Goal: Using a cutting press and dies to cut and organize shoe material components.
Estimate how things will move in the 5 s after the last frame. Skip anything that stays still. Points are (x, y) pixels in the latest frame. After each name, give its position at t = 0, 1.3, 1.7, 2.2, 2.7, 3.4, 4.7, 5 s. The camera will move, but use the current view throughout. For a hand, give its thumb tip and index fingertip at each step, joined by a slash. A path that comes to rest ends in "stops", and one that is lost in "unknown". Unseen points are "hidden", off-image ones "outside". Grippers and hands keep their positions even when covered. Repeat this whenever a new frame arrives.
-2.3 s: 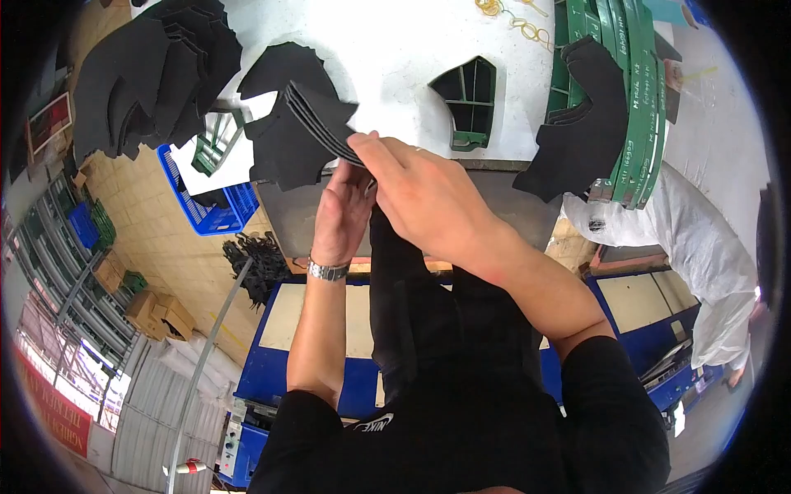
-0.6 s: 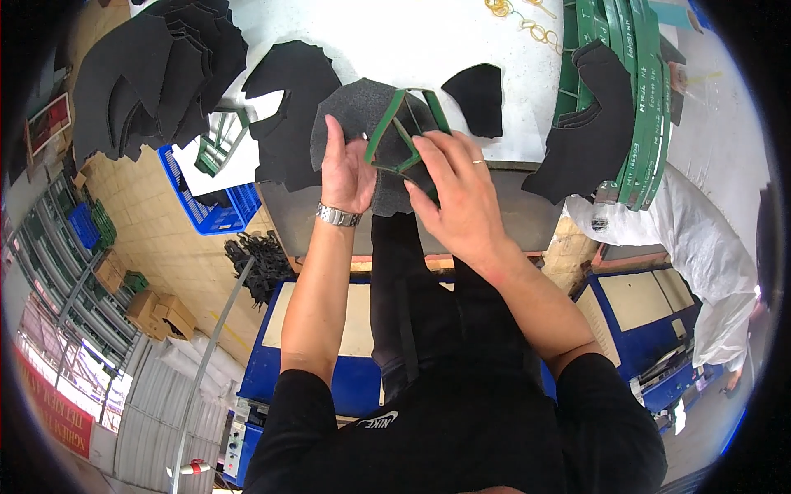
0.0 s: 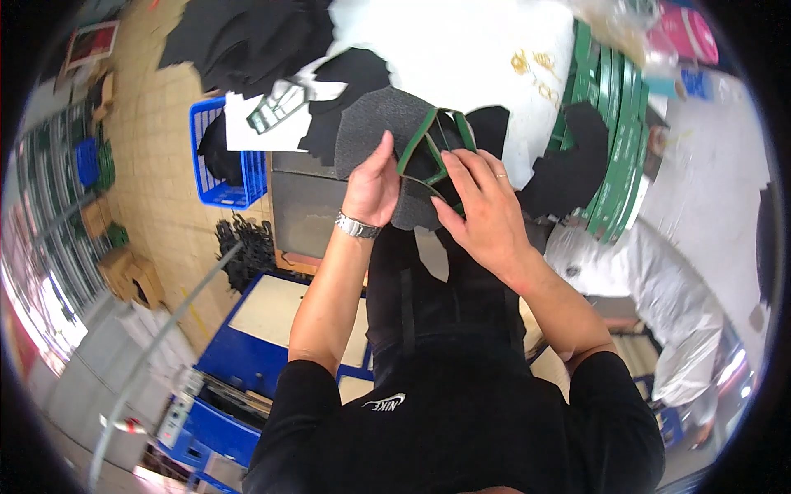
stack of curved dark grey fabric offcuts: (381, 133) (451, 437) (469, 426) (453, 449) (448, 457) (453, 442) (454, 421) (454, 421)
green metal cutting die: (436, 148) (373, 446) (384, 441) (388, 437) (392, 434) (384, 447) stops
sliding press table with wooden handle: hidden (387, 436) (392, 426) (381, 409) (380, 379) (413, 336) stops
left hand: (382, 135)/(411, 129) (459, 449)/(450, 440) (487, 437)/(478, 432) (472, 458)/(462, 456) (467, 465)/(457, 463) (473, 452)/(468, 448) (466, 428)/(473, 425) (467, 427)/(476, 425)
right hand: (443, 200)/(447, 155) (370, 426)/(368, 433) (378, 425)/(380, 430) (384, 421)/(386, 426) (384, 415)/(390, 422) (404, 452)/(405, 449) (434, 429)/(423, 431) (434, 430)/(426, 428)

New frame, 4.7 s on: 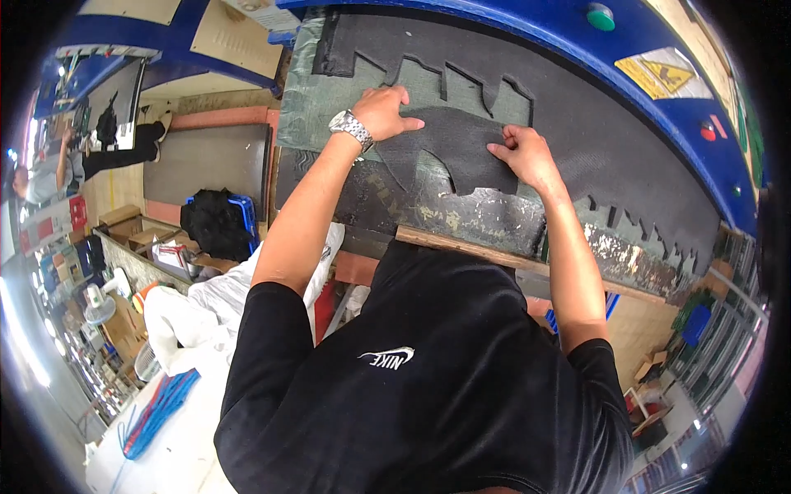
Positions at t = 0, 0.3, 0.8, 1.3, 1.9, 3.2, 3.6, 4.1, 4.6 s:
stack of curved dark grey fabric offcuts: (447, 143) (448, 144) (449, 140) (453, 138) (430, 125) (430, 125) (433, 134) (440, 134) (439, 138)
green metal cutting die: (578, 251) (578, 251) (578, 251) (558, 235) (560, 245) (470, 146) (472, 137) (469, 137) (464, 142)
left hand: (423, 128)/(404, 102) (421, 134)/(399, 111) (421, 132)/(400, 111) (420, 118)/(402, 98) (489, 182)/(486, 162) (453, 170)/(466, 164) (423, 144)/(419, 117) stops
right hand: (491, 148)/(511, 151) (490, 149)/(503, 143) (490, 147)/(505, 142) (555, 204)/(568, 193) (582, 254)/(586, 250) (476, 196)/(497, 133) (486, 173)/(502, 116) (483, 179)/(509, 126) (485, 187)/(500, 156)

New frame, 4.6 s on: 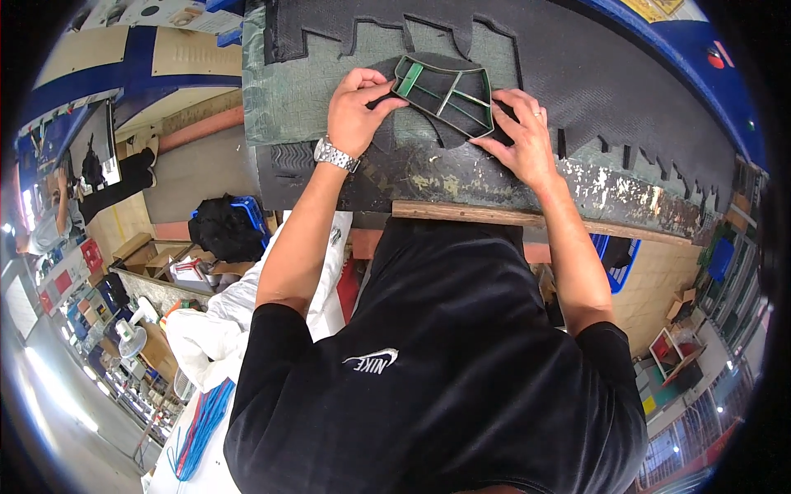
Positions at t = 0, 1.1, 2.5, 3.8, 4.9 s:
sliding press table with wooden handle: (488, 183) (488, 183) (488, 183) (506, 159) (502, 147)
left hand: (403, 104)/(395, 84) (384, 118)/(376, 96) (402, 101)/(387, 73) (445, 176)/(447, 161) (448, 165)/(449, 149)
right hand: (480, 142)/(490, 105) (474, 150)/(485, 112) (488, 135)/(497, 100) (523, 197)/(538, 183) (532, 180)/(547, 161)

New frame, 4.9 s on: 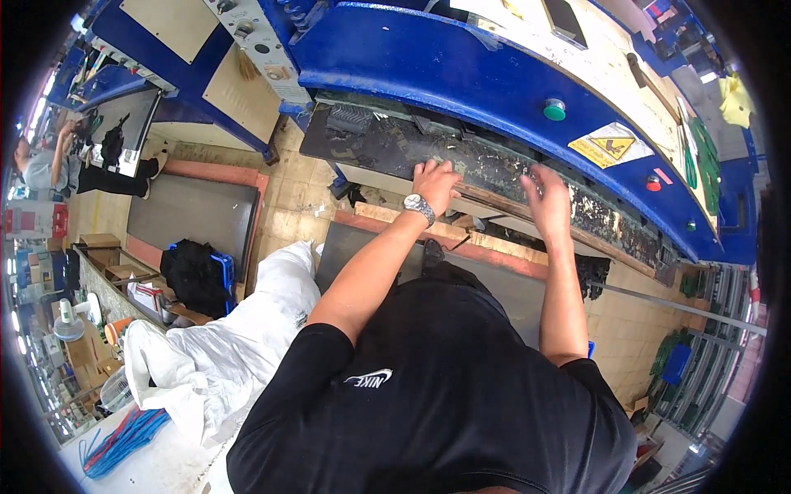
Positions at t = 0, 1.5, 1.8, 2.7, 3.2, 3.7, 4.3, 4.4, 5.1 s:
stack of curved dark grey fabric offcuts: (438, 132) (438, 132) (438, 132) (418, 180) (408, 176) (397, 172) (455, 96) stops
green metal cutting die: hidden hidden (460, 135) (447, 180) (451, 179) (447, 180) (461, 154) (462, 155) (460, 147)
sliding press table with wooden handle: (501, 170) (511, 162) (497, 203) (512, 222) stops
hammer with wooden handle: (649, 86) (649, 86) (649, 86) (649, 86) (649, 86) (649, 86) (649, 86) (619, 33) (658, 53)
left hand: (457, 194)/(459, 181) (468, 182)/(459, 166) (456, 198)/(447, 193) (419, 192)/(420, 178) (413, 179)/(407, 169) (414, 183)/(408, 174) (433, 162)/(435, 150) (441, 166)/(445, 157) (455, 167)/(452, 166)
right hand: (526, 180)/(534, 169) (522, 197)/(530, 188) (510, 213)/(517, 211) (437, 201)/(442, 202) (433, 195)/(441, 194) (436, 197)/(448, 199) (609, 38)/(609, 34) (636, 47)/(632, 40) unknown

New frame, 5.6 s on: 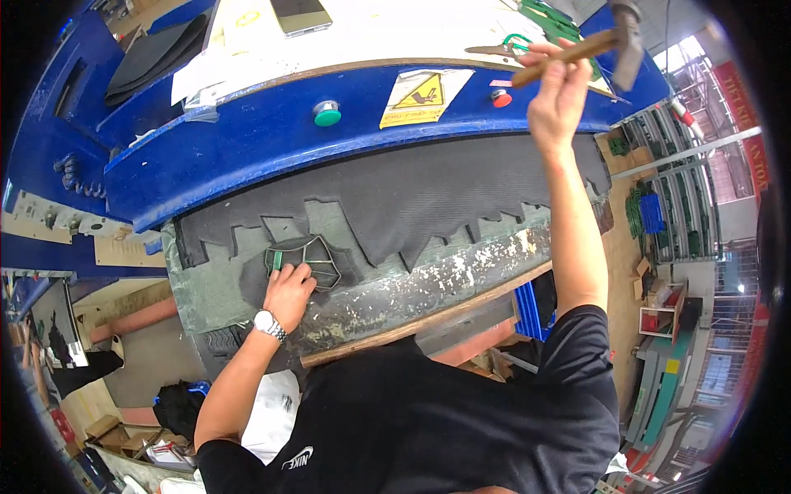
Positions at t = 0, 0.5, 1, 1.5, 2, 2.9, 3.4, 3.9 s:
green metal cutting die: (304, 263) (306, 261) (304, 262) (304, 258) (290, 255) (377, 223) (406, 205) (406, 205)
hammer with wooden handle: (583, 49) (596, 180) (411, 287) (367, 321) stops
stack of black fan-shaped cut pieces: hidden hidden hidden hidden hidden (307, 250) (296, 246) (329, 244)
left hand: (307, 292)/(309, 289) (307, 287)/(310, 285) (305, 286)/(309, 281) (307, 288)/(311, 279) (260, 259)/(262, 249) (293, 243)/(286, 237) (297, 266)/(271, 251) (305, 277)/(270, 237)
right hand: (553, 63)/(555, 40) (588, 197)/(560, 192) (416, 306)/(428, 307) (390, 321)/(391, 309) (291, 271)/(287, 244) (400, 197)/(379, 201) (313, 221)/(319, 199) (336, 244)/(338, 232)

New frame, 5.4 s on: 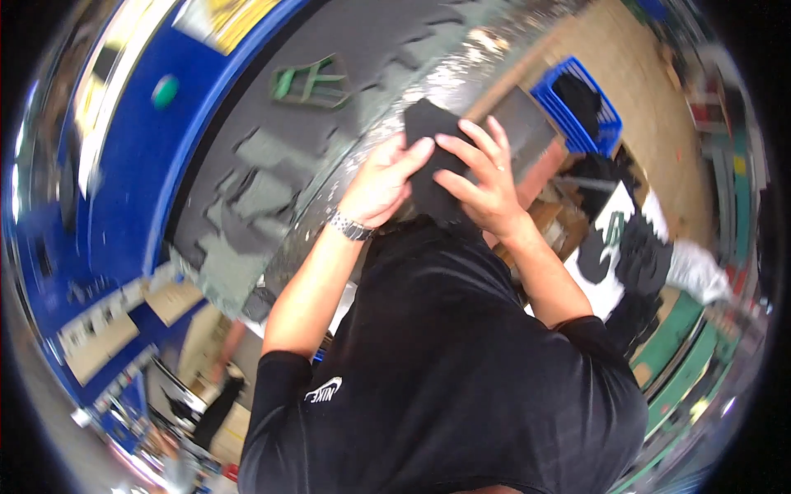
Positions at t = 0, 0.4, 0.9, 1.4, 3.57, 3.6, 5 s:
stack of black fan-shaped cut pieces: (435, 161) (515, 184) (537, 260) (555, 291) (572, 301) stops
stack of black fan-shaped cut pieces: hidden (552, 319) (552, 319) (533, 306) (550, 324) (551, 323) (566, 333)
left hand: (413, 136)/(425, 131) (520, 162)/(524, 172) (548, 260)/(549, 254) (560, 292)/(562, 282) (530, 296)/(537, 294) (531, 294)/(538, 291) (583, 315)/(583, 304)
right hand: (446, 183)/(439, 176) (517, 201)/(542, 184) (541, 313)/(543, 317) (539, 313)/(540, 314) (553, 333)/(553, 333) (553, 333)/(554, 333) (569, 344)/(574, 340)

